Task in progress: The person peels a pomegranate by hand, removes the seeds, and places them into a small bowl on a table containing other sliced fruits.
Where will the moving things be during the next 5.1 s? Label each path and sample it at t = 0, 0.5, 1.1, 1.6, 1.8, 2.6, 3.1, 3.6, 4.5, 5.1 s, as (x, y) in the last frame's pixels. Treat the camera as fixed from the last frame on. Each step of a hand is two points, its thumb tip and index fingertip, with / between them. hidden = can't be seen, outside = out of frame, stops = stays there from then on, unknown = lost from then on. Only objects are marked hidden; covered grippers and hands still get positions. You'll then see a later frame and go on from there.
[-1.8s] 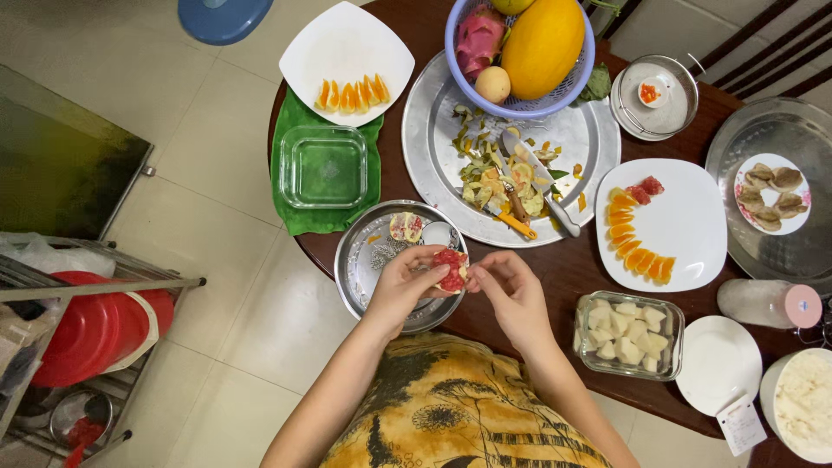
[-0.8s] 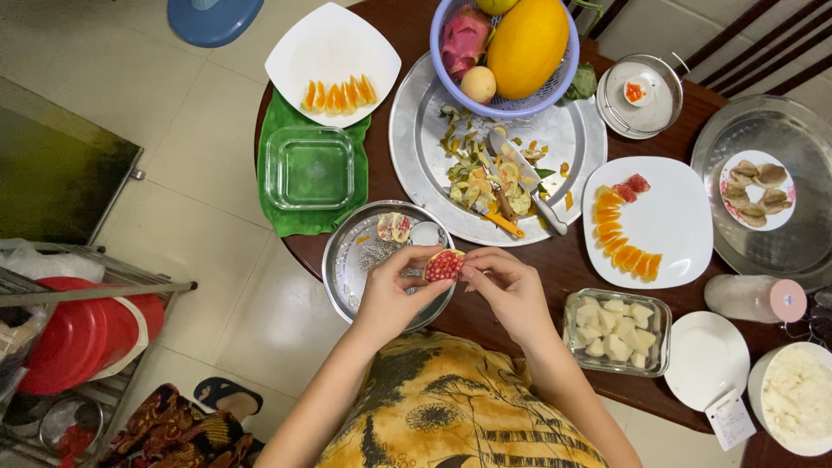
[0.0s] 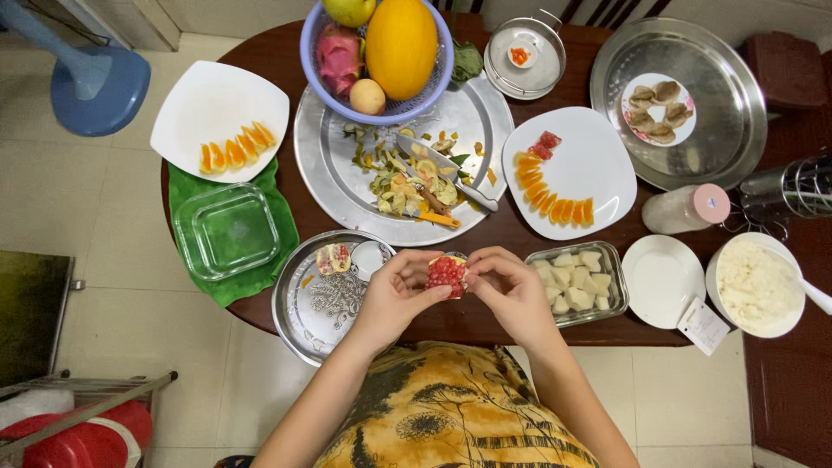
pomegranate piece: (446, 274) (484, 265) (484, 251) (473, 245) (499, 241) (699, 340) (726, 350) (700, 300) (669, 255) (687, 248)
left hand: (447, 291)/(441, 257) (480, 277)/(480, 247) (481, 260)/(479, 234) (482, 256)/(470, 230) (504, 251)/(497, 226) (713, 362)/(721, 335) (741, 367)/(730, 334) (715, 310)/(709, 280) (692, 253)/(679, 249) (704, 270)/(696, 231)
right hand: (470, 280)/(469, 279) (508, 272)/(506, 269) (503, 254)/(501, 251) (493, 248)/(488, 240) (519, 246)/(510, 238) (729, 362)/(708, 351) (747, 370)/(733, 359) (713, 323)/(704, 314) (680, 274)/(669, 269) (705, 264)/(692, 258)

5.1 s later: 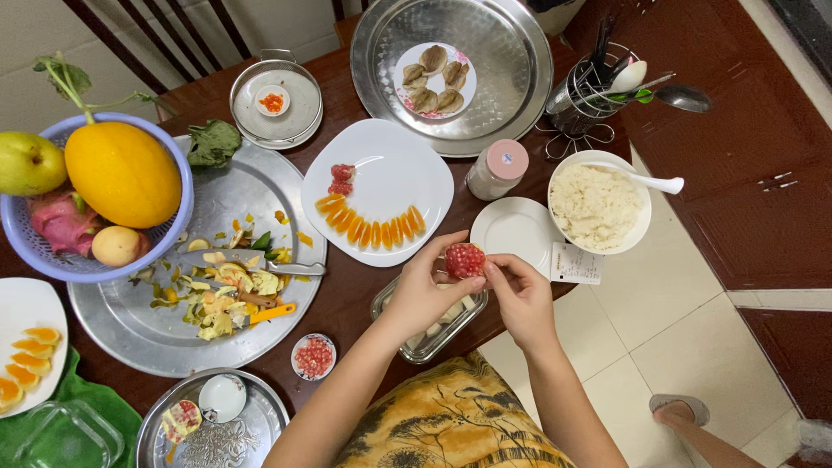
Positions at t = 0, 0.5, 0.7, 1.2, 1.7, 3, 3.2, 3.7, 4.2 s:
pomegranate piece: (464, 260) (461, 255) (449, 246) (422, 245) (342, 268) outside outside (192, 444) (299, 378)
left hand: (478, 283)/(464, 238) (480, 255)/(456, 225) (462, 241)/(456, 235) (413, 230)/(418, 230) (315, 253)/(345, 250) (123, 451)/(175, 426) (136, 455)/(173, 428) (174, 443)/(190, 442) (264, 385)/(283, 384)
right hand: (488, 266)/(480, 262) (479, 267)/(475, 263) (463, 267)/(464, 261) (431, 255)/(428, 251) (398, 251)/(392, 252) outside outside/(141, 466) (185, 446)/(186, 441) (315, 370)/(309, 369)

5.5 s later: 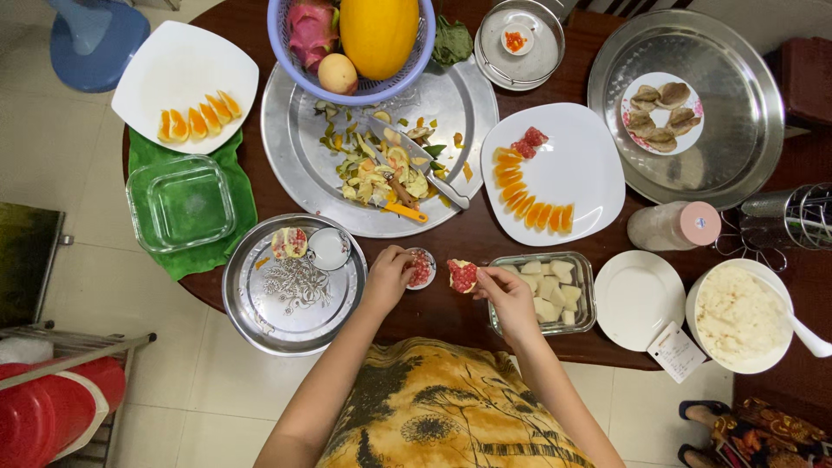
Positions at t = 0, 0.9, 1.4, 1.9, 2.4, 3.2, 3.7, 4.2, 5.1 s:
pomegranate piece: (462, 274) (377, 264) (304, 245) (322, 247) (304, 239) (296, 250) (299, 259) (278, 265) (307, 263)
left hand: (414, 271)/(411, 260) (375, 272)/(364, 246) (315, 246)/(312, 230) (315, 236)/(327, 225) (279, 224)/(309, 221) (282, 228)/(306, 221) (298, 244)/(310, 235) (274, 268)/(286, 245) (309, 291)/(267, 234)
right hand: (481, 273)/(473, 272) (395, 264)/(389, 264) (317, 258)/(317, 251) (330, 236)/(328, 237) (354, 187)/(359, 174) (297, 266)/(296, 251) (302, 259)/(302, 251) (339, 199)/(340, 201) (337, 255)/(330, 247)

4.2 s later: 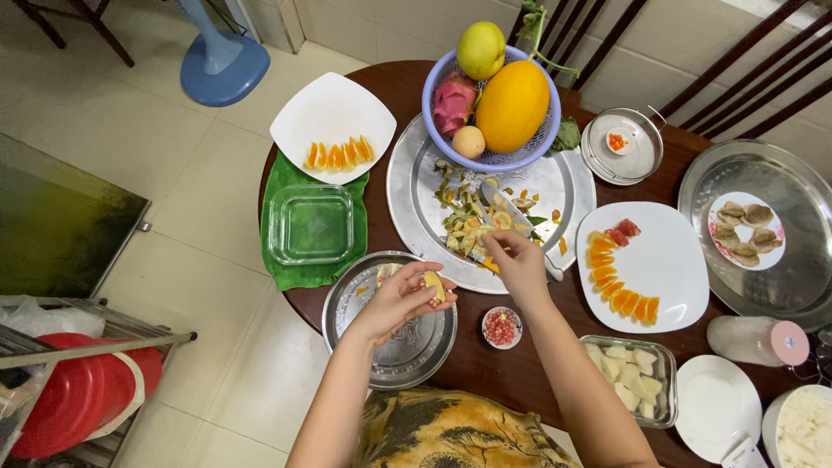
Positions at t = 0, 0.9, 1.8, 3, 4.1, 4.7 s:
pomegranate piece: (433, 287) (456, 292) (441, 294) (440, 287) (442, 286) (434, 292)
left hand: (432, 289)/(441, 271) (465, 318)/(442, 258) (446, 310)/(435, 285) (453, 294)/(444, 275) (445, 293)/(441, 273) (440, 305)/(433, 281)
right hand: (483, 243)/(480, 244) (474, 292)/(466, 283) (457, 295)/(452, 292) (460, 287)/(463, 281) (482, 258)/(473, 262) (458, 283)/(454, 280)

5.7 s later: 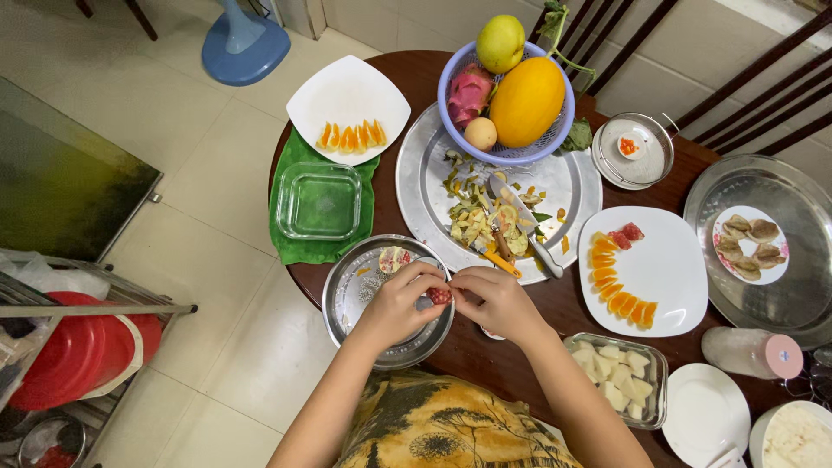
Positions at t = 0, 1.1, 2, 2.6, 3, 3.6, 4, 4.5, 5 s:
pomegranate piece: (438, 295) (438, 294) (446, 273) (450, 270) (452, 270) (451, 279) (449, 279) (440, 269) (455, 280)
pomegranate rind scrap: hidden hidden hidden hidden hidden hidden (463, 281) (503, 212) hidden
left hand: (443, 304)/(442, 287) (440, 307)/(435, 291) (433, 255)/(440, 263) (465, 270)/(454, 258) (464, 259)/(458, 264) (456, 257)/(456, 269) (455, 256)/(457, 271) (434, 240)/(452, 262) (454, 253)/(463, 270)
right hand: (453, 296)/(454, 282) (454, 289)/(448, 288) (469, 276)/(463, 265) (469, 280)/(465, 276) (466, 280)/(467, 275) (462, 281)/(458, 276) (468, 282)/(461, 282) (496, 224)/(499, 220) (466, 282)/(466, 272)

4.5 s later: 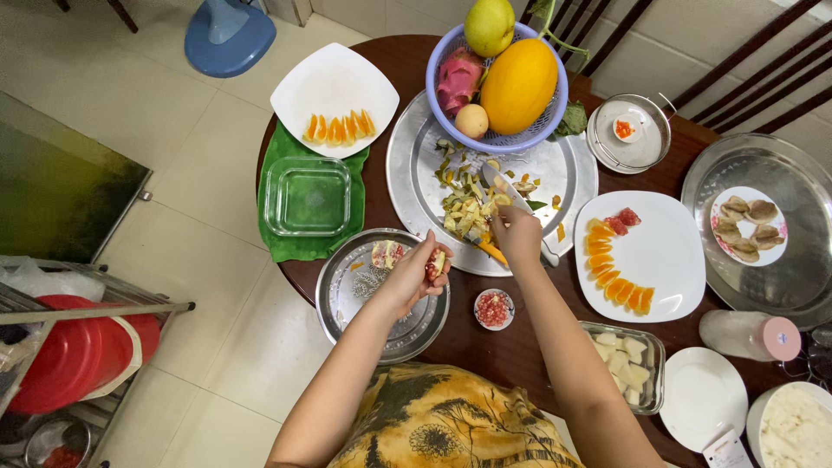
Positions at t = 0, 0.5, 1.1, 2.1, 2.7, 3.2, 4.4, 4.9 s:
pomegranate piece: (437, 263) (452, 274) (453, 286) (515, 290) (661, 258) (650, 219) stops
left hand: (430, 233)/(449, 255) (451, 246)/(460, 263) (460, 267)/(469, 278) (513, 272)/(508, 268) (575, 273)/(572, 273) (507, 273)/(507, 278) (493, 287)/(496, 291) (483, 290)/(485, 293)
right hand: (493, 214)/(497, 210) (463, 275)/(463, 265) (475, 285)/(471, 278) (506, 304)/(525, 262) (654, 264)/(660, 250) (651, 218)/(655, 211) (656, 234)/(662, 226) (625, 227)/(631, 222)

